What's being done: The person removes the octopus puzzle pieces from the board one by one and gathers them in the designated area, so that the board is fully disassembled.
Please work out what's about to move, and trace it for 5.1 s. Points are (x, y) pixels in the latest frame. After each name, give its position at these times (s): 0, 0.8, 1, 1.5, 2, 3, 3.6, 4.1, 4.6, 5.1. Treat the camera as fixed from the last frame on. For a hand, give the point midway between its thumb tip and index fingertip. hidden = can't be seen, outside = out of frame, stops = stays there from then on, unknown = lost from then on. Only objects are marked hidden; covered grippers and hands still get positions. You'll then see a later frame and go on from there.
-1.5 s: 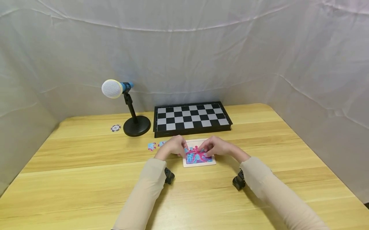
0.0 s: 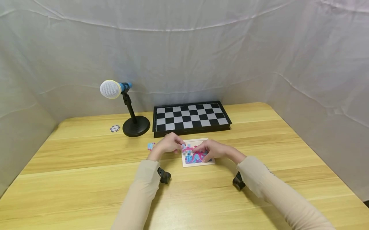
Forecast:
blue and pink jigsaw edge piece: (187, 150) (175, 149) (169, 151) (157, 153) (150, 155) stops
left hand: (185, 147) (172, 146) (167, 147) (154, 149) (147, 152) (149, 148) (161, 143) (176, 143) (189, 143) (196, 147)
right hand: (198, 156) (201, 150) (202, 150) (202, 150) (202, 150) (202, 151) (203, 154) stops

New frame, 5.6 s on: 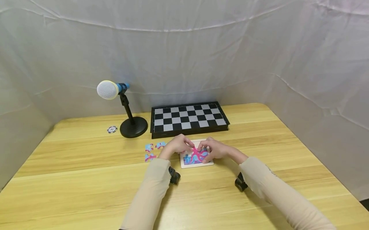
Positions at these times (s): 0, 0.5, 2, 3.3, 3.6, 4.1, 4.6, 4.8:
mostly pink jigsaw piece: (195, 151) (196, 151) (184, 149) (163, 152) (160, 154) stops
left hand: (195, 149) (194, 148) (182, 144) (161, 148) (160, 150) (159, 148) (156, 150) (156, 151)

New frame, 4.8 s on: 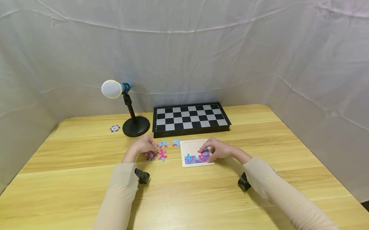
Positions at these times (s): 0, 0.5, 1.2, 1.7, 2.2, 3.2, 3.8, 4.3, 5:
light blue jigsaw piece with pink stripe: (205, 153) (205, 153) (205, 153) (205, 153) (205, 153) (205, 152) (205, 151) (198, 149) (183, 149)
left hand: (158, 150) (162, 148) (178, 145) (190, 145) (199, 146) (201, 149) (202, 147) (196, 145) (181, 145)
right hand: (204, 157) (204, 156) (208, 152) stops

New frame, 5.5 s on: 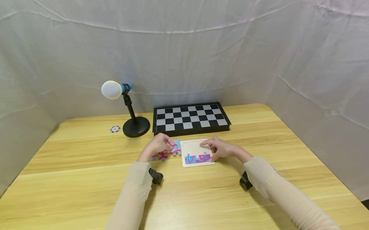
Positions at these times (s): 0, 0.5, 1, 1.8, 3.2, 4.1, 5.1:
left hand: (174, 148) (173, 150) (175, 149) (188, 153) (190, 155) (190, 154) (183, 152)

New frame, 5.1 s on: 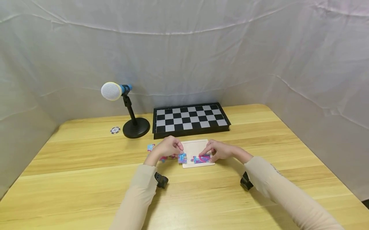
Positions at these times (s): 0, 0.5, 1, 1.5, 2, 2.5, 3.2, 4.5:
blue and purple jigsaw corner piece: (183, 158) (174, 158) (161, 160) (153, 166) (150, 168) stops
left hand: (183, 152) (175, 151) (162, 153) (154, 159) (150, 161) (155, 155) (171, 150) (195, 157)

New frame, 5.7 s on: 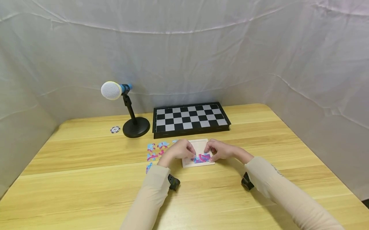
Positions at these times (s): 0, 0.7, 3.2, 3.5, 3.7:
purple, blue and pink jigsaw edge piece: (197, 159) (197, 159) (163, 168) stops
left hand: (196, 156) (196, 155) (160, 163) (161, 161) (163, 160)

